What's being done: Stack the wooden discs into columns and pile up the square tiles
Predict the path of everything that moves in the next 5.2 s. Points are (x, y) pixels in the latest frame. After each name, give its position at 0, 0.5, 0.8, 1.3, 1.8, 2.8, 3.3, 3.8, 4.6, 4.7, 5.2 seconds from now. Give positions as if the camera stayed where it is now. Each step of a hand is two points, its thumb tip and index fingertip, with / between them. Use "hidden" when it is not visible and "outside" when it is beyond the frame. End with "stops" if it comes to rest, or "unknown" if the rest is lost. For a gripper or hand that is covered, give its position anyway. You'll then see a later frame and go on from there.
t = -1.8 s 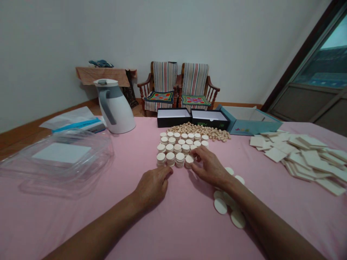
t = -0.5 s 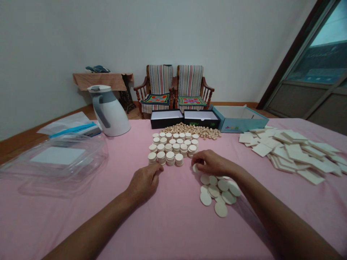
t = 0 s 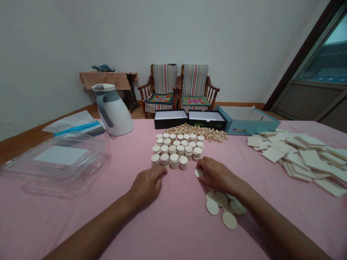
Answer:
round wooden disc: (198, 173) (184, 157) stops
round wooden disc: hidden hidden hidden (213, 173) (195, 166) (192, 166) hidden hidden hidden hidden hidden
round wooden disc: hidden (210, 186) (210, 186) (210, 186) (210, 186) (204, 180) (193, 164) stops
right hand: (203, 177)/(199, 172) (189, 162)/(187, 157) (190, 159)/(188, 155) (217, 174)/(212, 170) (200, 168)/(193, 165) (211, 185)/(202, 179) (195, 169)/(195, 163) (206, 190)/(200, 185) (200, 177)/(193, 176) (202, 175)/(196, 174) (201, 186)/(194, 182)

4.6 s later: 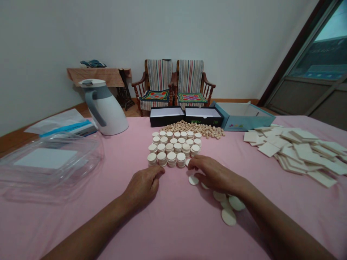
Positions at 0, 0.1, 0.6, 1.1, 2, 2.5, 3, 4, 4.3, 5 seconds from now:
round wooden disc: (194, 180) (194, 179) (194, 179) (196, 179) (189, 161) hidden hidden hidden hidden hidden
round wooden disc: (205, 185) (206, 184) hidden hidden (206, 183) (193, 163) (190, 161) (190, 161) (190, 161) hidden
round wooden disc: hidden hidden hidden hidden hidden hidden (216, 182) (198, 177) (199, 177) (191, 160)
right hand: (198, 175)/(192, 174) (200, 173)/(194, 172) (199, 184)/(192, 180) (199, 181)/(194, 176) (211, 185)/(206, 178) (200, 168)/(193, 162) (202, 164)/(197, 161) (207, 179)/(195, 174) (203, 182)/(199, 176) (197, 164)/(192, 159)

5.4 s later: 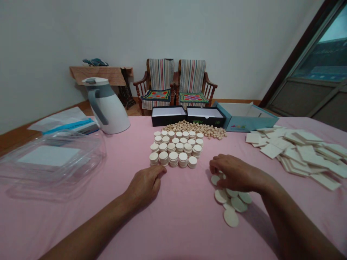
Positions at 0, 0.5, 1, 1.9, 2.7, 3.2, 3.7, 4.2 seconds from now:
round wooden disc: (216, 180) (204, 175) (204, 170) (193, 159) hidden hidden hidden hidden
round wooden disc: hidden hidden hidden (223, 167) (194, 158) stops
round wooden disc: hidden hidden hidden hidden hidden hidden (222, 167) (209, 166)
right hand: (221, 179)/(215, 174) (215, 178)/(203, 173) (207, 175)/(202, 170) (219, 166)/(219, 164) (199, 163)/(194, 157) (207, 156)/(203, 153) (223, 167)/(220, 166) (211, 168)/(208, 165)

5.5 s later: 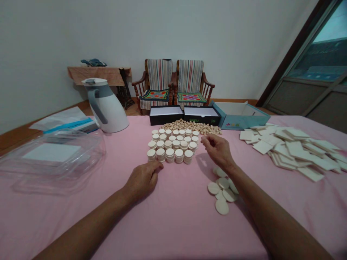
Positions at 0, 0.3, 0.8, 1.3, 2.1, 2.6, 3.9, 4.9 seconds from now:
bunch of wooden discs: (223, 189) (223, 189) (227, 189) (221, 186) (180, 183) (178, 187) (176, 190) (169, 183)
round wooden disc: hidden hidden hidden hidden (200, 167) (197, 160) stops
wooden disc with dark streak: hidden hidden hidden hidden (191, 170) (191, 170) (193, 179) (200, 171)
left hand: (155, 172)/(162, 171) (162, 173)/(168, 173) (237, 231)/(246, 196) (233, 203)/(232, 192) (184, 199)/(193, 195) (182, 199)/(194, 176) (179, 204)/(191, 183) (180, 201)/(192, 182)
right hand: (202, 139)/(203, 145) (212, 137)/(210, 145) (234, 138)/(230, 144) (228, 141)/(225, 148) (206, 168)/(201, 163) (198, 161)/(198, 160) (199, 177)/(196, 172) (207, 177)/(199, 171)

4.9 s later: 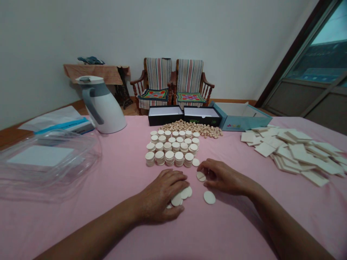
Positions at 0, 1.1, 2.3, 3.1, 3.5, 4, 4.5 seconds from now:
wooden disc with dark streak: (201, 176) (197, 164) (198, 160) (196, 161) (196, 161) (196, 161) hidden
round wooden disc: (188, 191) (188, 191) (188, 191) (189, 188) (193, 189) (199, 171) (196, 159)
left hand: (181, 209)/(193, 187) (182, 206)/(191, 183) (178, 185)/(181, 170) (161, 162)/(162, 173) (162, 162)/(163, 174) stops
right hand: (209, 182)/(201, 175) (201, 167)/(199, 167) (198, 165)/(201, 161) (195, 195)/(188, 187) (203, 187)/(195, 180) (204, 178)/(199, 172) (202, 161)/(199, 156)

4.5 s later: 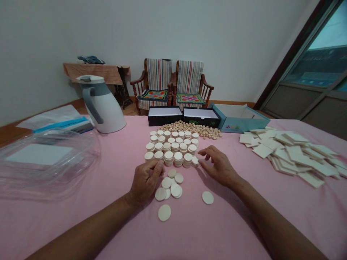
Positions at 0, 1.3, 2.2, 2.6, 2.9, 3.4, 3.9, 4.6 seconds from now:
round wooden disc: (179, 178) (179, 180) (196, 159) (196, 160) (196, 160) hidden hidden hidden
round wooden disc: (176, 190) (176, 190) (176, 190) (176, 192) (178, 193) (197, 159) stops
right hand: (201, 162)/(198, 157) (184, 187)/(180, 183) (200, 165)/(196, 160) (181, 202)/(174, 193) (183, 199)/(176, 194) (198, 163)/(196, 152) (193, 183)/(185, 177) (177, 203)/(177, 197)

